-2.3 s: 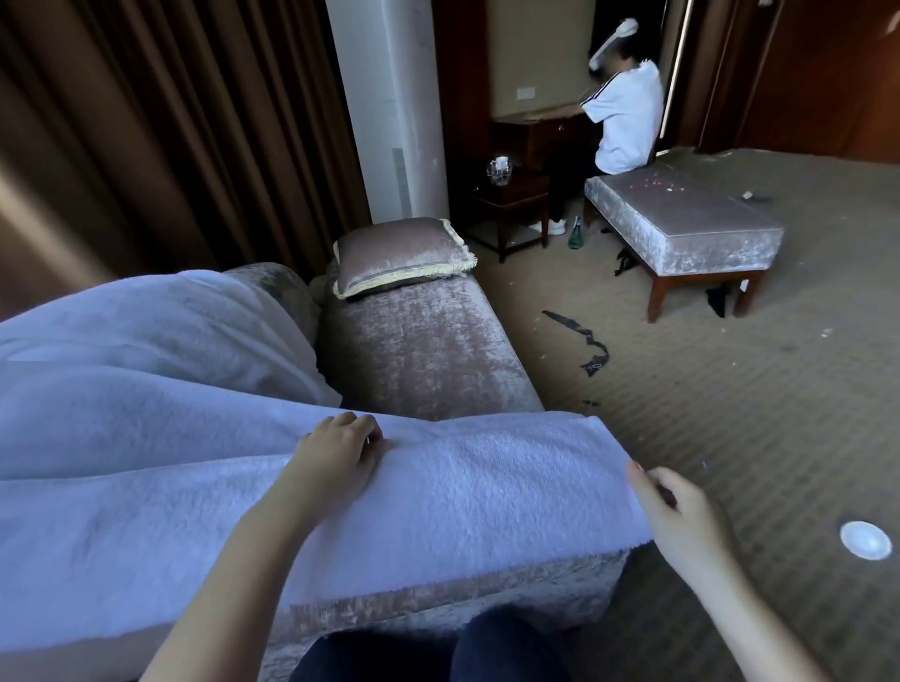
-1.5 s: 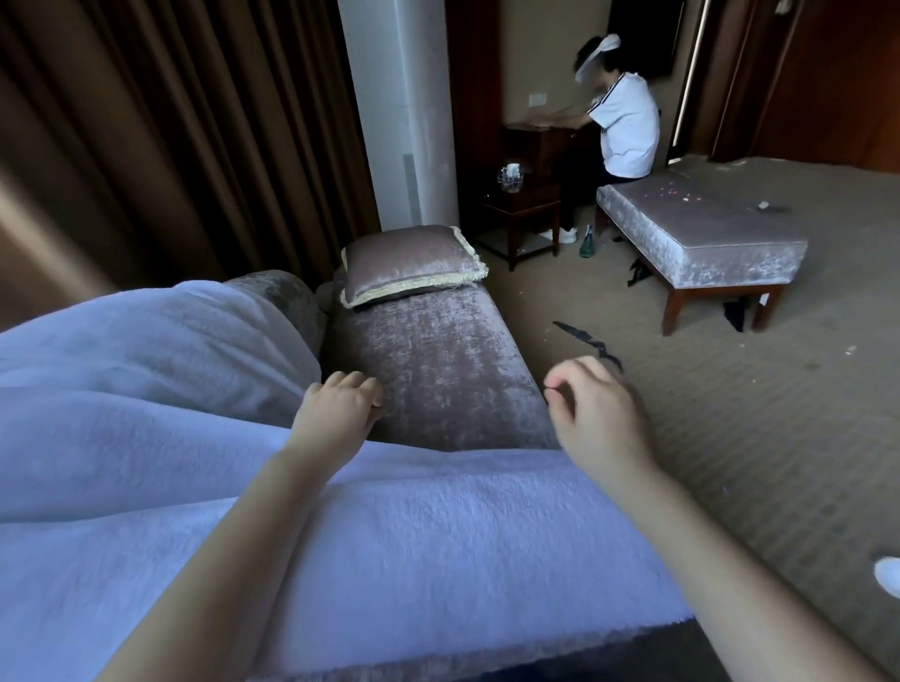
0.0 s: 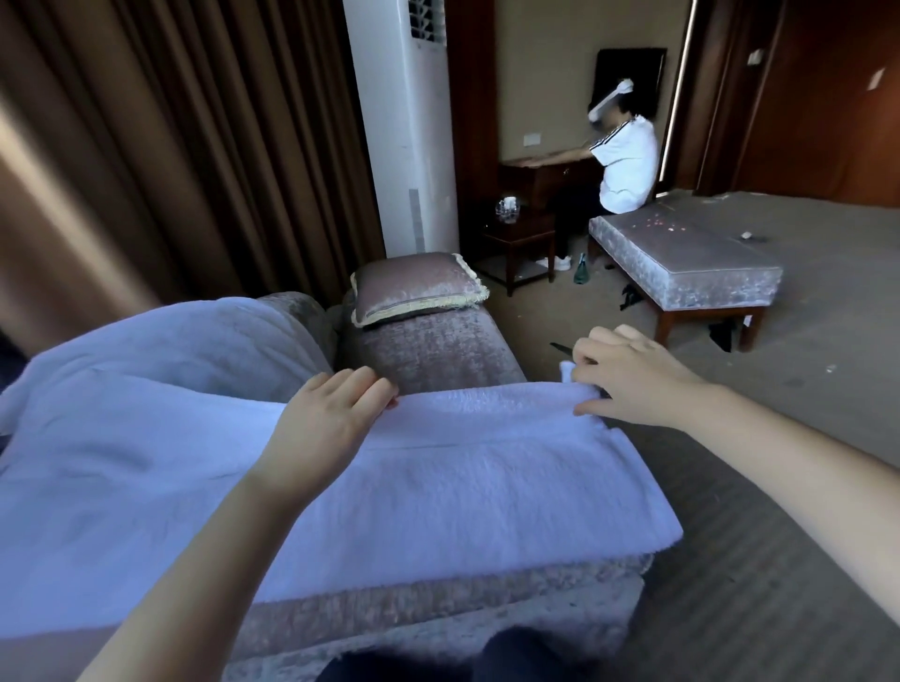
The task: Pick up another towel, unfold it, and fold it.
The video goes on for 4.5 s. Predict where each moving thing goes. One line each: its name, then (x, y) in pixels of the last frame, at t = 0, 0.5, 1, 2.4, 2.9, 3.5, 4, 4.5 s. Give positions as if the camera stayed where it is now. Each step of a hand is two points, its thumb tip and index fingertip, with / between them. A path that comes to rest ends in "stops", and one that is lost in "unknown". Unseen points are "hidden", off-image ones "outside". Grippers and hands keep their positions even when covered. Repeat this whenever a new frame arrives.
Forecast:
white towel with purple flower: (267, 457) (265, 528) (287, 522) (303, 521) (274, 514) (377, 498) (349, 502) (353, 482)
left hand: (375, 396)/(378, 399) (339, 550)/(381, 541) (340, 560)/(377, 547) (339, 583)/(370, 575) (361, 555)/(337, 566) (3, 518)/(48, 469) outside outside
right hand: (579, 417)/(604, 396) (691, 468)/(648, 448) (672, 444)/(637, 429) (617, 432)/(599, 410) (556, 495)/(543, 439) (250, 555)/(225, 518) (269, 587)/(216, 585) (199, 473)/(211, 471)

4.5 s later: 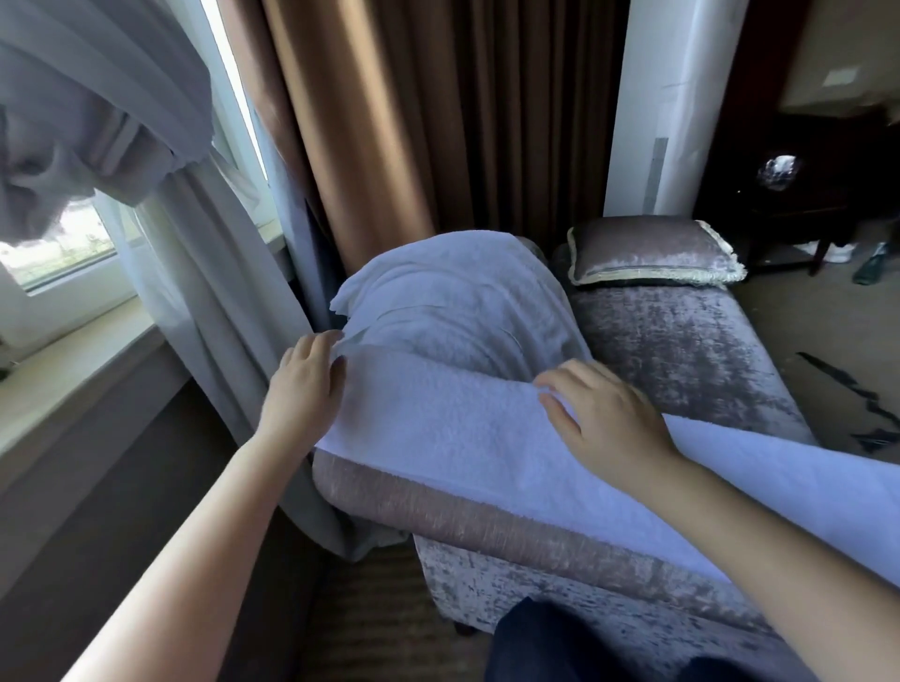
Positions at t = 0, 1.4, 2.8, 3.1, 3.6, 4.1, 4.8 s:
white towel with purple flower: (675, 450) (595, 468) (660, 485) (642, 480) (685, 488) (669, 482) (654, 460)
left hand: (337, 364)/(337, 344) (777, 504)/(743, 455) outside outside (882, 470)/(829, 481) outside/(869, 403) (609, 397)/(622, 412)
right hand: (546, 392)/(542, 392) (866, 493)/(853, 480) outside outside outside (873, 551)/outside outside/(840, 486)

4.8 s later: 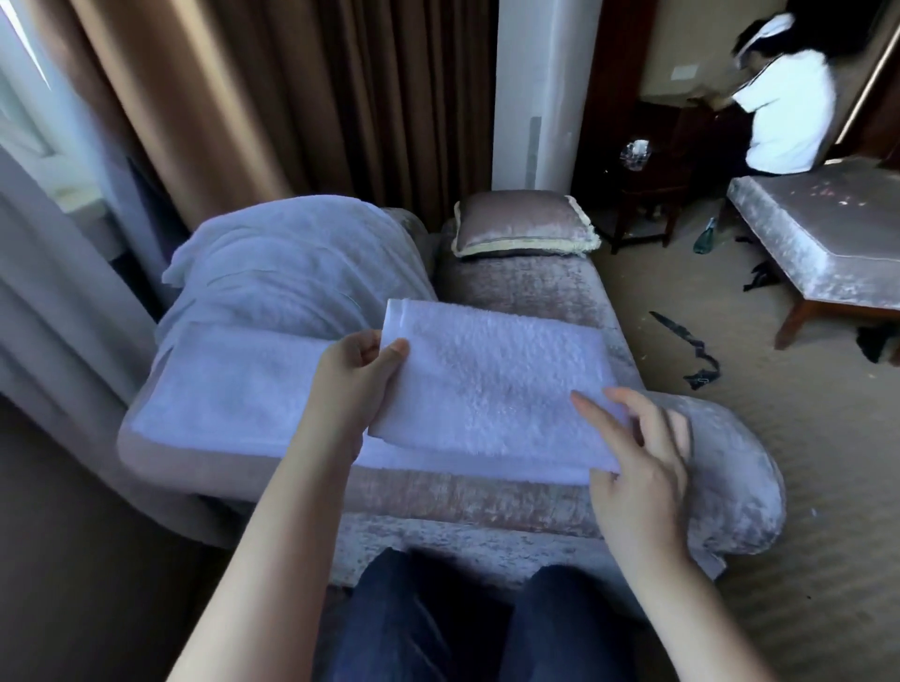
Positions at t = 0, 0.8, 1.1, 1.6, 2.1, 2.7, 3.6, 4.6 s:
white towel with purple flower: (429, 394) (433, 408) (459, 406) (459, 406) (459, 406) (382, 411) (387, 412) (472, 424)
left hand: (399, 342)/(409, 355) (419, 373)/(410, 346) (433, 359)/(430, 319) (451, 391)/(456, 368) (168, 405)/(144, 398) (185, 395)/(159, 405) (187, 394)/(162, 402) (477, 280)/(440, 295)
right hand: (623, 468)/(580, 400) (585, 383)/(574, 358) (550, 349)/(558, 316) (538, 388)/(548, 353) (405, 381)/(419, 372) (410, 387)/(419, 372) (407, 386)/(413, 368) (466, 224)/(461, 269)

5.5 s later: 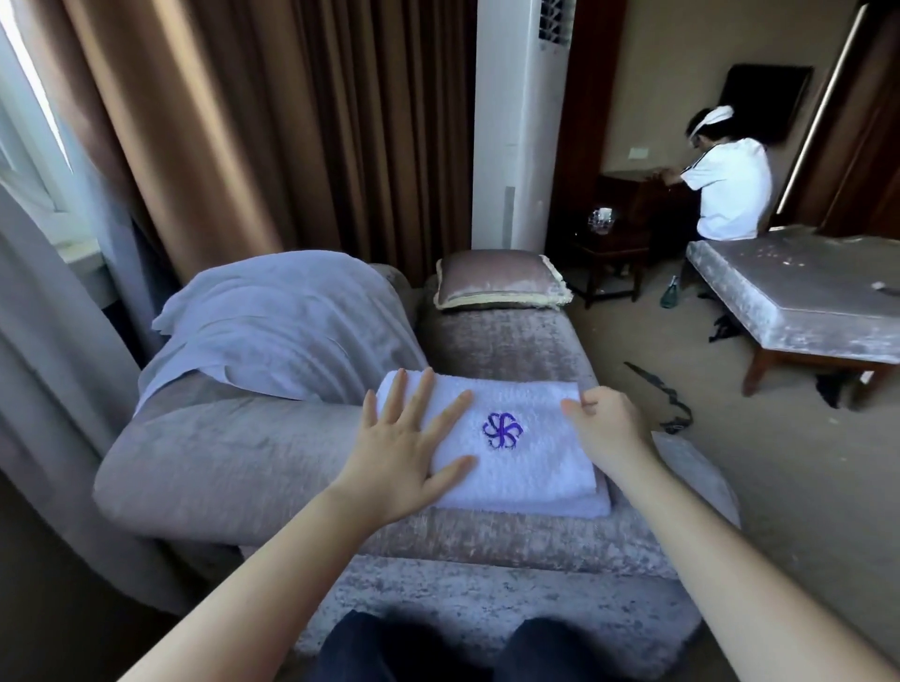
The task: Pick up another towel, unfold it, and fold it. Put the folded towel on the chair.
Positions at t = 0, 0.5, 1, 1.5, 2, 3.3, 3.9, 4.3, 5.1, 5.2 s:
white towel with purple flower: (485, 443) (480, 440) (483, 443) (480, 434) (485, 430) (486, 436) (609, 473) outside hidden hidden
left hand: (470, 450)/(460, 404) (522, 475)/(509, 421) (424, 415)/(419, 407) (517, 493)/(522, 493) (546, 481)/(547, 481) (392, 414)/(360, 444) (510, 457)/(512, 447) (769, 547)/(764, 525) unknown
right hand: (571, 400)/(592, 418) (539, 410)/(546, 385) (609, 425)/(594, 417) (570, 387)/(556, 380) (575, 371)/(559, 366) (567, 427)/(624, 455) (727, 482)/(743, 487) outside unknown

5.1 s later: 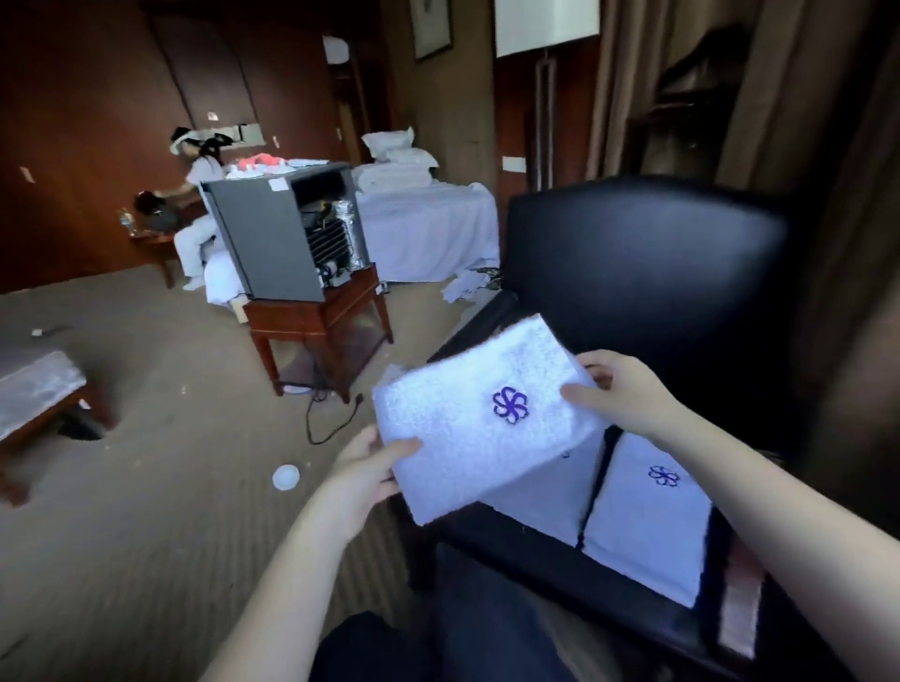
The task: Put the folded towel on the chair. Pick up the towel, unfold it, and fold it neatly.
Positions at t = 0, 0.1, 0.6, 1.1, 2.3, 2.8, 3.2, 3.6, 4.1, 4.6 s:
white towel with purple flower: (485, 418) (524, 406) (638, 449) (664, 494) (662, 505) (662, 505) (662, 505) (662, 505) hidden hidden
left hand: (421, 443)/(411, 423) (463, 429)/(456, 410) (591, 444)/(577, 445) (611, 504)/(607, 514) (683, 541)/(660, 479) (604, 524)/(599, 495) (546, 456)/(533, 441) (391, 495)/(383, 485) outside unknown
right hand: (562, 392)/(562, 370) (599, 381)/(607, 357) (695, 412)/(690, 392) (695, 438)/(679, 422) (658, 449)/(656, 422) (697, 423)/(687, 416) (656, 428)/(645, 436) (490, 445)/(491, 458) (146, 538)/(145, 547) outside

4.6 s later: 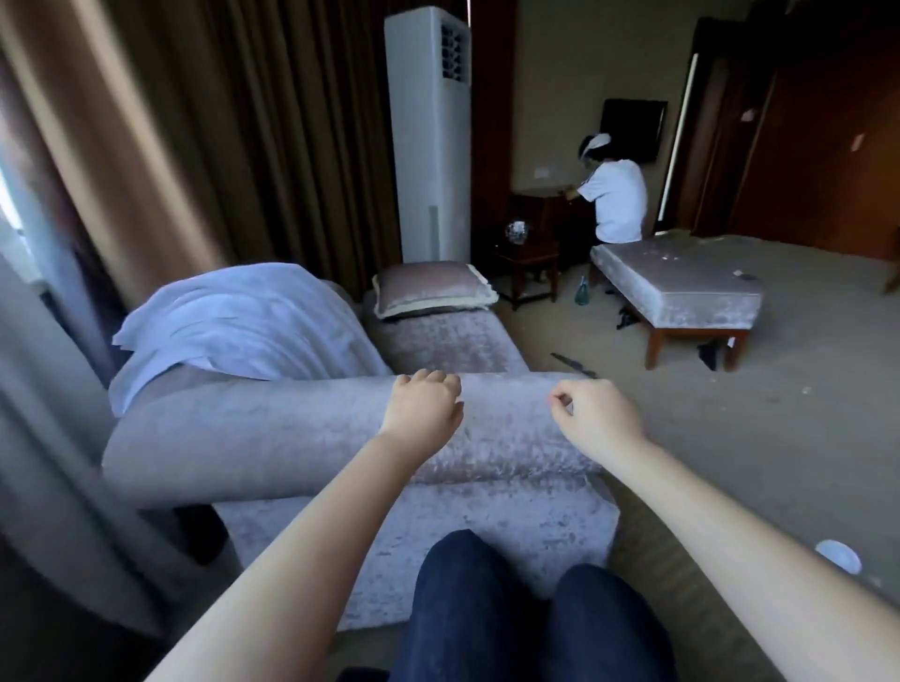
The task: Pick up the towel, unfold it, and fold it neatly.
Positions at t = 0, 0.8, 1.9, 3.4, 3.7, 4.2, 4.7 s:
white towel with red flower: (253, 316) (253, 316) (263, 294) (268, 302) (322, 293) (390, 300) (365, 410)
left hand: (460, 395)/(454, 381) (302, 344)/(299, 350) (275, 345)/(274, 344) (260, 348)/(261, 310) (297, 266)/(309, 245) (340, 278)/(341, 268) (335, 505)/(329, 485)
right hand: (557, 391)/(555, 406) (394, 354)/(393, 357) (318, 335)/(319, 325) (323, 316)/(329, 316) (341, 248)/(344, 248) (427, 262)/(436, 262) (425, 484)/(425, 467)

